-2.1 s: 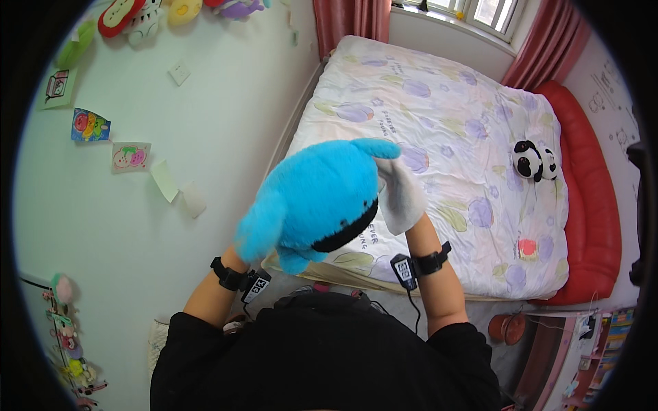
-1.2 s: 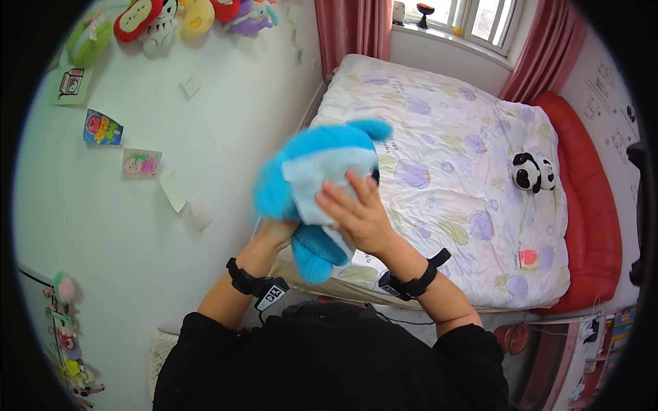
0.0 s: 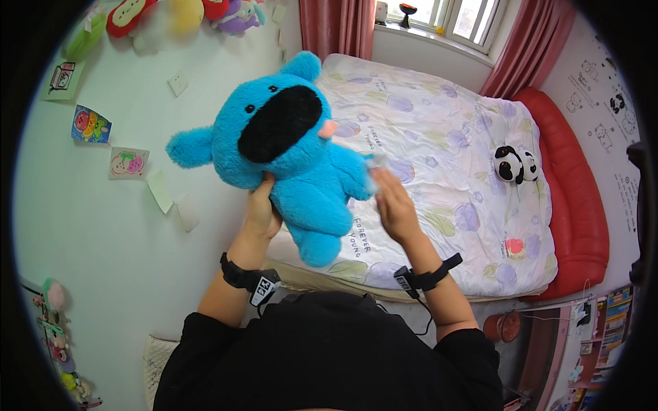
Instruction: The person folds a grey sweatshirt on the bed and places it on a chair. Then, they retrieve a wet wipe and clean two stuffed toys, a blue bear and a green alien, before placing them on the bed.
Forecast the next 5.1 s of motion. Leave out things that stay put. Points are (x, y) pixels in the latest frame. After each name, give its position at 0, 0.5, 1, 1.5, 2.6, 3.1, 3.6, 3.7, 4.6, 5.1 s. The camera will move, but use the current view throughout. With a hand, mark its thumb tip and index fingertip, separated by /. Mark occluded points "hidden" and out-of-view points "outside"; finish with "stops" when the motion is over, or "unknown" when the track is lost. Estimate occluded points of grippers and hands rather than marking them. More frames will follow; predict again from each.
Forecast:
blue stuffed bear: (293, 159) (317, 148) (306, 159) (307, 174) (332, 201) (325, 187) (325, 186) (317, 180) (296, 182) (322, 198)
white wet wipe: (375, 170) (355, 185) (355, 158) (382, 173) (349, 131) (316, 172) (343, 169) (349, 192) (390, 177) (342, 142)
left hand: (268, 168)/(280, 157) (296, 177)/(319, 168) (309, 158)/(308, 154) (309, 177)/(301, 161) (323, 199)/(329, 177) (313, 173)/(310, 163) (318, 192)/(300, 156) (313, 193)/(294, 160) (291, 193)/(289, 171) (313, 219)/(300, 174)
right hand: (377, 193)/(373, 171) (357, 215)/(352, 204) (343, 199)/(332, 187) (414, 161)/(385, 151) (345, 177)/(338, 144) (331, 207)/(318, 182) (354, 210)/(337, 189) (364, 211)/(349, 188) (422, 165)/(392, 150) (348, 155)/(333, 144)

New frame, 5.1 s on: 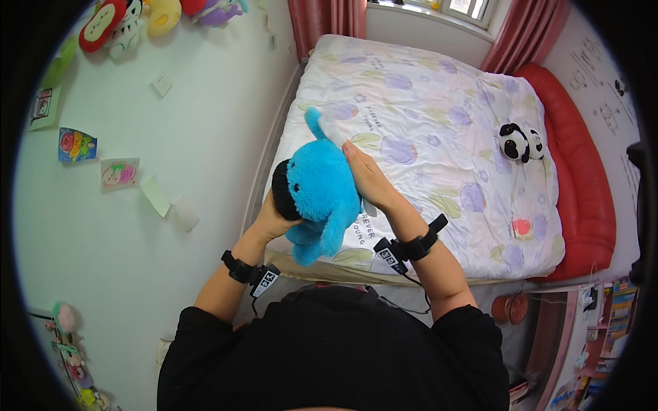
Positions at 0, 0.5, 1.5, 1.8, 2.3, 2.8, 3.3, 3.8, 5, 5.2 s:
blue stuffed bear: (318, 193) (321, 204) (303, 187) (307, 173) (315, 205) (289, 193) (307, 190) (329, 187) (359, 210) (346, 203)
white wet wipe: (334, 134) (328, 142) (314, 212) (269, 252) (330, 167) (310, 210) (357, 134) (359, 172) (396, 203) (370, 194)
left hand: (310, 216)/(293, 169) (310, 214)/(300, 173) (295, 191)/(281, 161) (304, 189)/(276, 154) (300, 202)/(297, 169) (275, 185)/(289, 166) (275, 168)/(302, 155) (293, 158)/(325, 157) (346, 213)/(350, 197) (354, 219)/(341, 200)
right hand: (342, 148)/(325, 135) (347, 151)/(329, 148) (347, 233)/(325, 221) (314, 239)/(292, 224) (331, 173)/(312, 163) (318, 207)/(298, 178) (361, 164)/(351, 126) (364, 189)/(346, 158) (408, 208)/(398, 176) (381, 214)/(366, 183)

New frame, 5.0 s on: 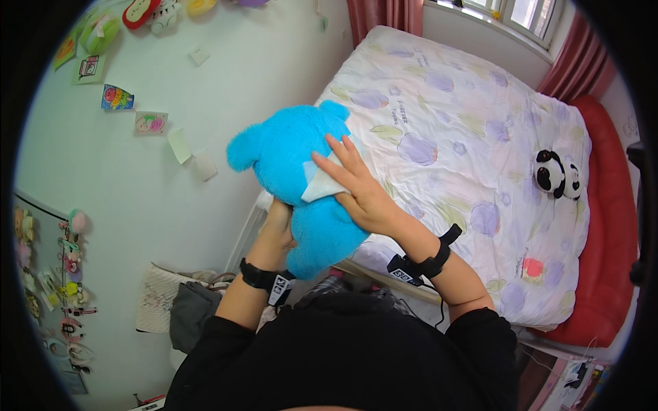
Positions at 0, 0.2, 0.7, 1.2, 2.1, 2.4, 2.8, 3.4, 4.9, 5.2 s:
blue stuffed bear: (308, 185) (299, 176) (296, 167) (302, 155) (282, 140) (271, 134) (279, 154) (283, 144) (301, 144) (289, 141)
white wet wipe: (322, 180) (304, 168) (356, 129) (324, 104) (325, 128) (294, 201) (340, 144) (337, 158) (326, 157) (416, 119)
left hand: (285, 182)/(310, 172) (294, 190)/(303, 174) (289, 184)/(286, 169) (274, 161)/(291, 150) (286, 149)/(292, 142) (276, 150)/(285, 145) (285, 154)/(287, 149) (286, 153)/(295, 145) (286, 153)/(317, 146) (276, 142)/(306, 137)
right hand: (341, 189)/(323, 153) (316, 191)/(298, 156) (357, 167)/(338, 139) (336, 147)/(319, 114) (325, 181)/(306, 154) (314, 213)/(290, 190) (346, 172)/(336, 149) (353, 199)/(331, 178) (320, 200)/(314, 164) (375, 157)/(370, 125)

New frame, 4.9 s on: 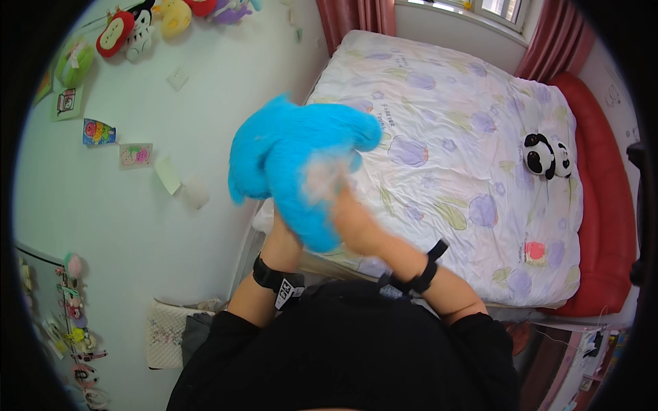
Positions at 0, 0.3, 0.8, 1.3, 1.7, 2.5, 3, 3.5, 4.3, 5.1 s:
blue stuffed bear: (298, 164) (285, 163) (283, 160) (301, 156) (280, 156) (276, 177) (229, 166) (242, 186) (293, 180) (290, 182)
white wet wipe: (327, 177) (418, 129) (368, 177) (342, 193) (385, 178) (303, 167) (383, 197) (384, 192) (311, 203) (340, 174)
left hand: (284, 176)/(314, 165) (272, 166)/(302, 156) (272, 178)/(297, 163) (271, 180)/(299, 167) (253, 182)/(286, 166) (260, 200)/(299, 178) (236, 184)/(239, 168) (240, 201)/(252, 191) (290, 198)/(302, 187) (296, 194)/(314, 189)
right hand: (326, 222)/(316, 185) (380, 173)/(372, 140) (387, 159)/(362, 158) (341, 220)/(327, 210) (375, 209)/(363, 199) (326, 212)/(309, 185) (394, 186)/(370, 177) (406, 176)/(378, 170) (354, 204)/(330, 200) (360, 213)/(345, 195)

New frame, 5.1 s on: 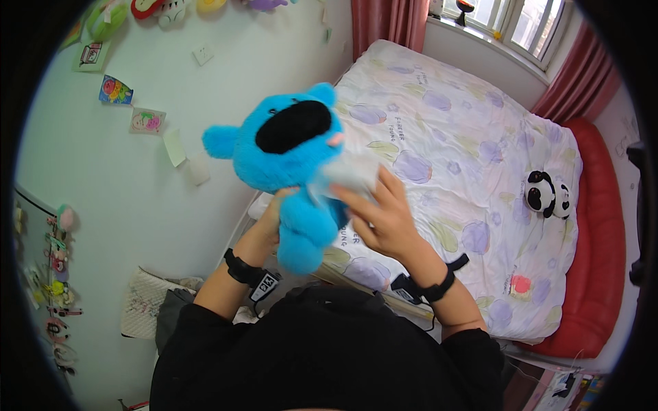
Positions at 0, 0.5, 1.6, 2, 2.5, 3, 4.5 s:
blue stuffed bear: (296, 175) (306, 180) (317, 181) (298, 179) hidden hidden (338, 184)
white wet wipe: (347, 175) (401, 118) (317, 200) (359, 142) (373, 146) (343, 200) (369, 117)
left hand: (300, 187)/(318, 185) (298, 205)/(313, 191) (301, 177)/(310, 167) (277, 180)/(315, 168) unknown
right hand: (358, 215)/(347, 195) (367, 187)/(368, 147) (341, 253)/(321, 229) (336, 222)/(330, 177) (392, 197)/(380, 176) (371, 229)/(337, 238) (347, 205)/(338, 158)

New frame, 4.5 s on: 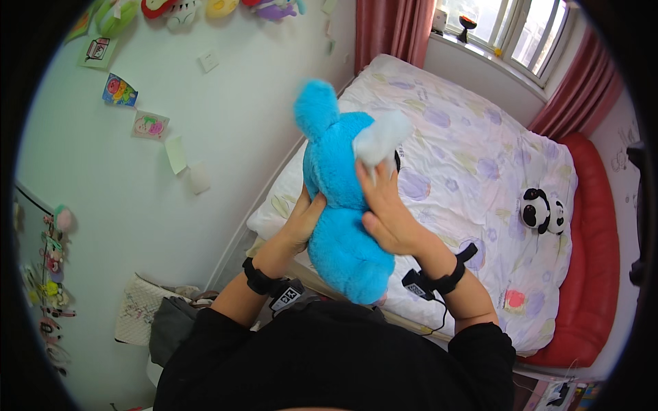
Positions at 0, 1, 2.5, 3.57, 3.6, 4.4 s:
blue stuffed bear: (344, 203) (347, 197) (341, 202) (338, 187) (336, 185) (316, 184)
white wet wipe: (380, 141) (417, 102) (389, 182) (352, 232) (361, 230) (404, 188)
left hand: (321, 185)/(327, 168) (334, 198)/(310, 152) (322, 203)/(301, 158) (323, 202)/(301, 155) (321, 200)/(297, 153) (293, 185)/(286, 156)
right hand: (355, 227)/(348, 180) (395, 180)/(388, 154) (368, 211)/(366, 188) (362, 249)/(348, 233) (368, 246)/(355, 228) (406, 208)/(397, 192)

